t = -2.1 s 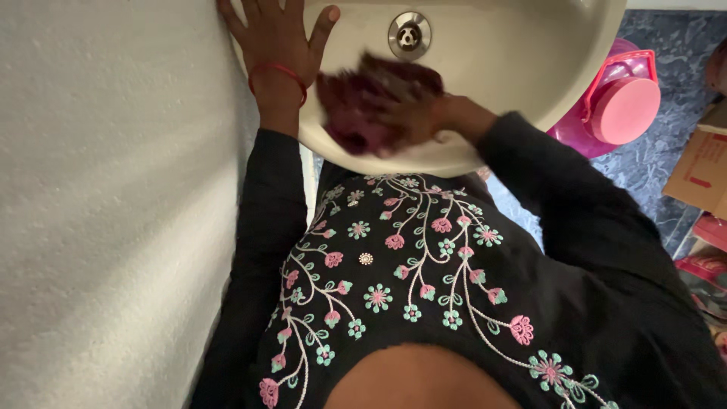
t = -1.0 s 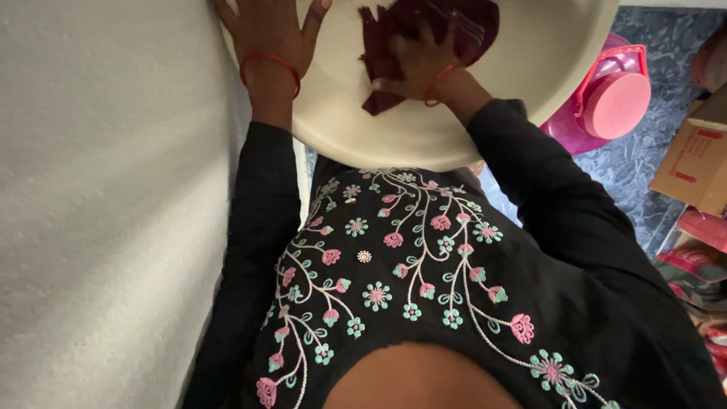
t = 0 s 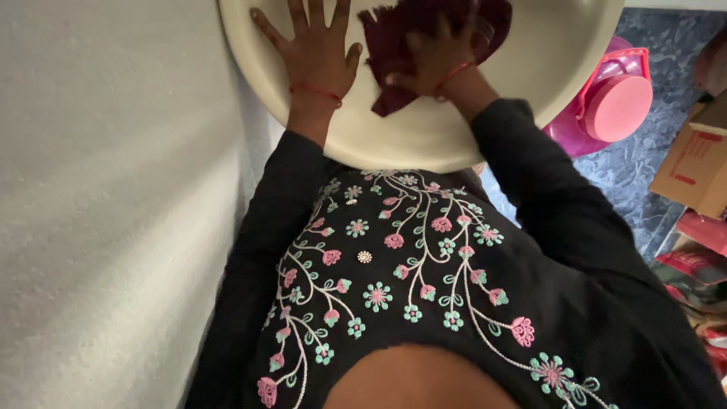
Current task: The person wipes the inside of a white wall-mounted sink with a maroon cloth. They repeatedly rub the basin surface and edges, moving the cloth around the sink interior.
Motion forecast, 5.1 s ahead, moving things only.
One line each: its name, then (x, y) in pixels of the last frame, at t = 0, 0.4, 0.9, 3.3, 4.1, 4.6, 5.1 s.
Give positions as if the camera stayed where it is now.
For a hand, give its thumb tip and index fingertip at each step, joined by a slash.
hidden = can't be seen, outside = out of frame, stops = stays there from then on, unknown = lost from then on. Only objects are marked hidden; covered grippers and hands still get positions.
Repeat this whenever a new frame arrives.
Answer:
maroon striped cloth: (427, 43) (386, 133) (422, 147) (496, 85) hidden hidden hidden
left hand: (358, 44)/outside (358, 50)/outside (369, 141)/(358, 122) (452, 133)/(441, 102) (421, 133)/(414, 112) (477, 130)/(441, 94) (509, 166)/(522, 105)
right hand: (391, 90)/(411, 37) (400, 159)/(389, 161) (424, 195)/(403, 164) (526, 66)/(521, 53) unknown

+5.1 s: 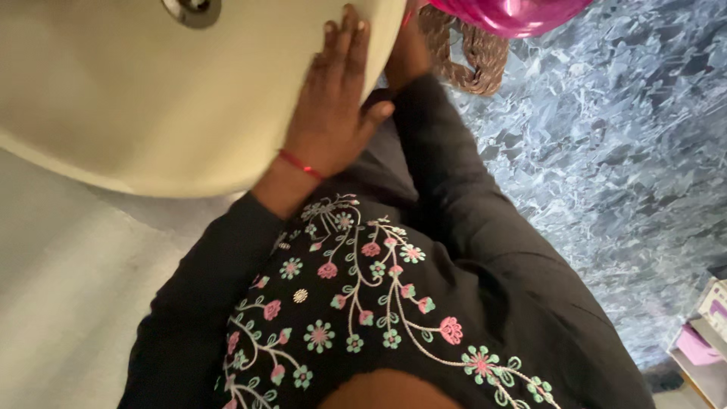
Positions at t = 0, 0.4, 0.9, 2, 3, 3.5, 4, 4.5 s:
maroon striped cloth: hidden outside hidden (305, 101) (164, 101) (198, 156) (192, 79) (195, 85)
left hand: (388, 106)/(364, 30) (379, 101)/(416, 59) (379, 102)/(421, 65) (168, 103)/(159, 92) (160, 86)/(167, 57) (184, 147)/(194, 125) (178, 140)/(154, 112) (180, 136)/(171, 143)
right hand: outside outside outside (292, 108)/(284, 89) (199, 134)/(149, 94) (212, 180)/(156, 140) (245, 62)/(213, 4) (260, 107)/(209, 39)

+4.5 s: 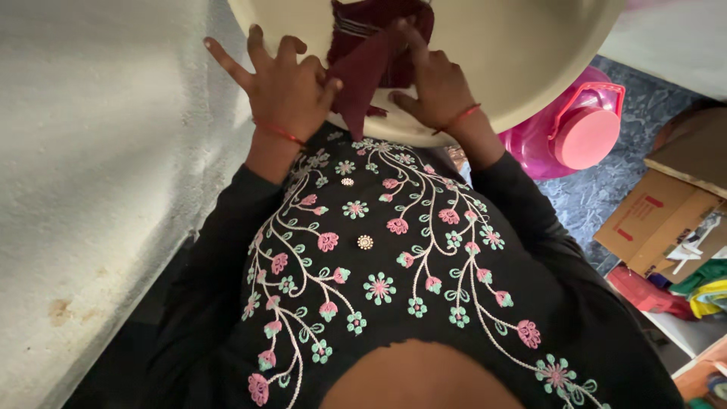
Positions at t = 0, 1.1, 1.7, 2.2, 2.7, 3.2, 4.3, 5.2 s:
maroon striped cloth: (374, 55) (372, 57) (358, 22) (374, 71) (421, 81) (412, 88) (421, 31) (378, 35)
right hand: (393, 103)/(403, 36) outside (453, 107)/(452, 91) (347, 114)/(353, 51) (406, 140)/(412, 86) (428, 151)/(417, 98) outside (320, 47)/outside

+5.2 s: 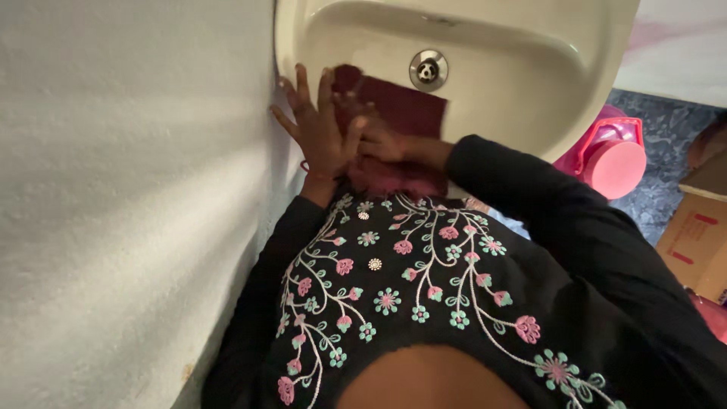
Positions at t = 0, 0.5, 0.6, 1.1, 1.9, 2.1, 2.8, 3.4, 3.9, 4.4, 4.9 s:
maroon striped cloth: (393, 125) (346, 37) (367, 31) (375, 24) (350, 15) (345, 19) (352, 33) (492, 22) outside outside outside
left hand: (360, 117)/(322, 74) (343, 115)/(310, 79) (349, 112)/(324, 77) (357, 110)/(308, 69) (354, 108)/(307, 70) (354, 109)/(308, 73) (365, 119)/(343, 76) (369, 121)/(348, 82) outside outside outside
right hand: (347, 144)/(333, 104) (311, 23)/outside (328, 11)/outside outside outside (287, 14)/outside (319, 24)/outside outside outside outside outside

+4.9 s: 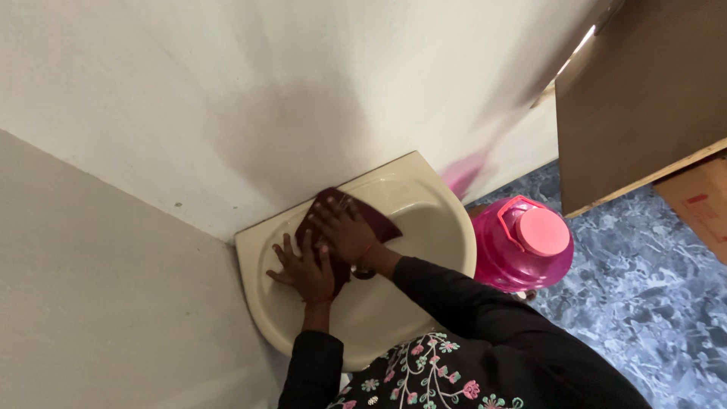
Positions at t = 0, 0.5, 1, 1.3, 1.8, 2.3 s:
maroon striped cloth: (343, 233) (384, 217) (311, 251) (360, 232) (382, 229) (374, 225)
left hand: (325, 245)/(306, 230) (321, 248)/(299, 232) (318, 259)/(308, 237) (324, 251)/(306, 234) (329, 252)/(313, 236) (332, 261)/(316, 236)
right hand: (322, 243)/(315, 213) (375, 205)/(390, 175) (292, 280)/(265, 255) (339, 235)/(336, 205) (368, 226)/(380, 196) (352, 225)/(361, 191)

